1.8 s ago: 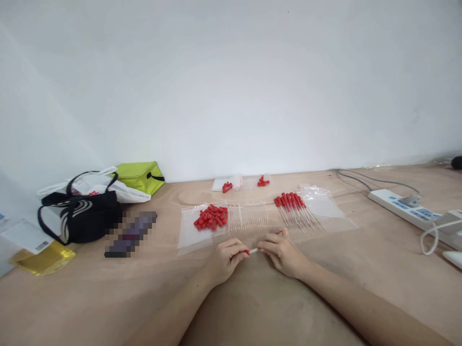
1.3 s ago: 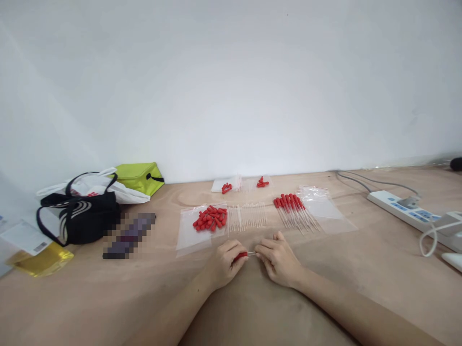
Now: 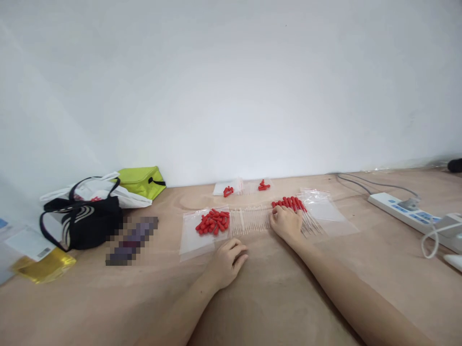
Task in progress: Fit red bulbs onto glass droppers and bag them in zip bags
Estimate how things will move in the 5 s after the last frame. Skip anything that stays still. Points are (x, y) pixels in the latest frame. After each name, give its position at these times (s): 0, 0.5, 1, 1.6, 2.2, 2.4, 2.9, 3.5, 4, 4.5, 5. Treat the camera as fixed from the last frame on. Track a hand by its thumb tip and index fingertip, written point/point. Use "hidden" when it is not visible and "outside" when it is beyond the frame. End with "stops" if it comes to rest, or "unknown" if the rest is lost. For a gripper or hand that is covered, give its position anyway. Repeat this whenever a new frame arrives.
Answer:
red rubber bulb: hidden hidden hidden (206, 220) (237, 248) (243, 243) (247, 250) (247, 255) (248, 257) (271, 208) (275, 205)
glass dropper tube: hidden hidden (231, 221) (288, 236) (270, 242) (263, 241) (261, 250) (262, 254) (261, 256) (280, 221) hidden
left hand: (246, 256)/(250, 254) (214, 233)/(213, 235) (213, 227)/(210, 225) (212, 218)/(208, 224) (244, 245)/(246, 249) (246, 243)/(248, 246) (249, 250)/(255, 253) (253, 256)/(255, 259) (254, 258)/(257, 262) (247, 251)/(248, 240) (251, 259)/(255, 253)
right hand: (274, 213)/(275, 214) (234, 228)/(239, 231) (231, 226)/(234, 230) (293, 242)/(290, 241) (275, 244)/(271, 246) (269, 243)/(264, 246) (268, 249)/(262, 251) (267, 253)/(265, 258) (262, 254)/(260, 262) (280, 223)/(277, 219) (281, 212)/(282, 214)

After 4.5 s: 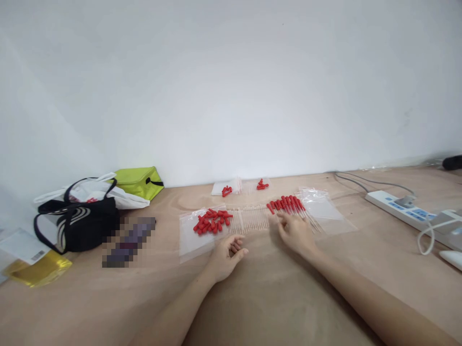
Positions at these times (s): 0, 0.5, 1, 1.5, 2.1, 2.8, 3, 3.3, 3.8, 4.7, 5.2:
red rubber bulb: hidden hidden hidden (224, 212) (243, 254) (242, 252) (244, 254) (245, 258) (248, 258) (245, 263) (269, 205)
glass dropper tube: hidden hidden hidden (271, 215) (275, 231) (258, 251) (258, 254) (259, 257) (259, 258) (259, 262) (276, 216)
left hand: (246, 251)/(247, 239) (250, 259)/(254, 253) (234, 234)/(235, 238) (226, 214)/(226, 215) (244, 256)/(248, 245) (245, 251)/(248, 254) (246, 255)/(251, 258) (248, 258)/(252, 265) (249, 259)/(252, 263) (253, 264)/(255, 267) (241, 253)/(243, 249)
right hand: (279, 222)/(276, 218) (279, 211)/(281, 213) (266, 214)/(270, 219) (273, 215)/(275, 220) (281, 237)/(271, 232) (267, 254)/(259, 256) (267, 256)/(259, 259) (267, 256)/(260, 261) (266, 256)/(263, 263) (262, 259)/(260, 269) (275, 216)/(274, 221)

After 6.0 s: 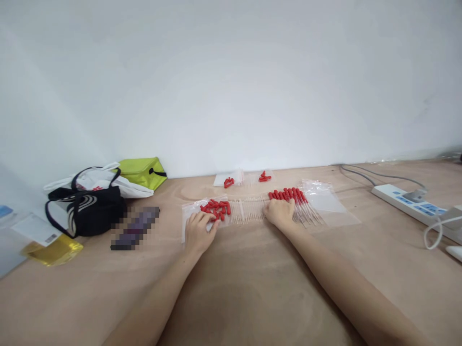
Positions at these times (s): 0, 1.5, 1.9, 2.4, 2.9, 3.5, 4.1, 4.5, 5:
red rubber bulb: (213, 218) (246, 236) (248, 242) (245, 245) (245, 249) (254, 222) (270, 195) hidden hidden
glass dropper tube: (265, 210) (261, 238) (261, 243) (261, 245) (260, 249) (268, 230) (276, 205) hidden hidden
left hand: (218, 220)/(216, 221) (248, 240)/(251, 240) (248, 243)/(251, 246) (249, 246)/(250, 250) (251, 251)/(252, 252) (245, 246)/(247, 231) (246, 246)/(251, 243) (228, 220)/(231, 215) (232, 208)/(234, 208)
right hand: (268, 206)/(271, 211) (269, 244)/(263, 244) (268, 246)/(262, 246) (269, 246)/(259, 245) (266, 247)/(262, 254) (271, 232)/(268, 234) (273, 200)/(274, 202) (265, 205)/(268, 209) (263, 203)/(267, 208)

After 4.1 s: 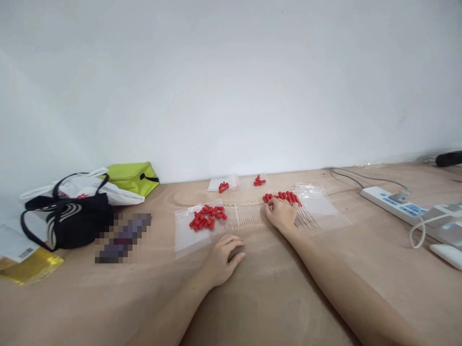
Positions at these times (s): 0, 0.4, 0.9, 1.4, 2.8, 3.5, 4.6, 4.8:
red rubber bulb: hidden hidden (225, 213) (235, 244) (239, 260) (242, 243) hidden hidden
glass dropper tube: hidden hidden (258, 210) (269, 235) (256, 256) (257, 247) hidden hidden
left hand: (243, 254)/(247, 249) (224, 226)/(227, 222) (227, 214)/(230, 214) (238, 249)/(234, 247) (248, 261)/(249, 266) (238, 248)/(240, 233) (240, 253)/(243, 250) (227, 235)/(228, 238)
right hand: (268, 205)/(269, 207) (260, 210)/(264, 214) (259, 208)/(263, 212) (277, 244)/(267, 237) (265, 254)/(260, 260) (263, 247)/(263, 252) (258, 213)/(261, 212) (264, 213)/(264, 207)

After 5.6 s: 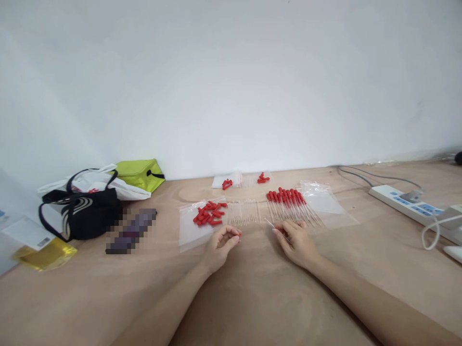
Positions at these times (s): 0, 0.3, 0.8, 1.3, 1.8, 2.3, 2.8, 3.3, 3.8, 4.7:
red rubber bulb: (232, 234) (242, 239) (244, 241) (245, 250) (243, 253) (241, 246) (247, 238) (274, 194) hidden hidden
glass dropper tube: (274, 226) (264, 237) (259, 242) (260, 249) (259, 253) (254, 248) (262, 241) hidden hidden hidden
left hand: (239, 235)/(237, 236) (246, 243)/(242, 234) (246, 246)/(249, 244) (249, 251)/(254, 255) (250, 255)/(251, 258) (245, 246)/(249, 247) (245, 249)/(248, 230) (244, 250)/(249, 245) (235, 238)/(238, 236) (245, 240)/(249, 238)
right hand: (277, 231)/(276, 234) (270, 242)/(268, 244) (266, 247)/(263, 249) (266, 247)/(262, 251) (264, 251)/(263, 259) (257, 249)/(257, 254) (266, 240)/(265, 244) (277, 201)/(279, 199) (270, 208)/(273, 212) (273, 241)/(265, 238)

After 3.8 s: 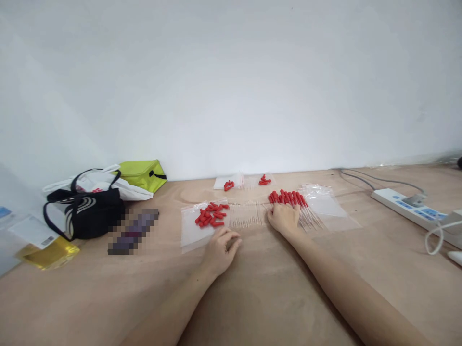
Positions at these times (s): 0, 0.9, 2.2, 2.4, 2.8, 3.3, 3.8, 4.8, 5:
red rubber bulb: hidden (247, 239) (247, 252) (248, 255) (247, 247) (267, 199) hidden hidden hidden
glass dropper tube: hidden (268, 237) (262, 251) (262, 254) (259, 248) (273, 209) hidden hidden hidden
left hand: (237, 239)/(240, 238) (247, 242)/(251, 240) (254, 253)/(254, 257) (254, 257)/(255, 260) (251, 250)/(255, 251) (245, 246)/(248, 244) (246, 250)/(249, 249) unknown
right hand: (271, 210)/(275, 214) (275, 243)/(267, 240) (268, 251)/(262, 254) (266, 253)/(262, 259) (263, 251)/(256, 255) (272, 208)/(272, 205) (263, 208)/(266, 211) (293, 229)/(294, 233) (290, 231)/(285, 227)

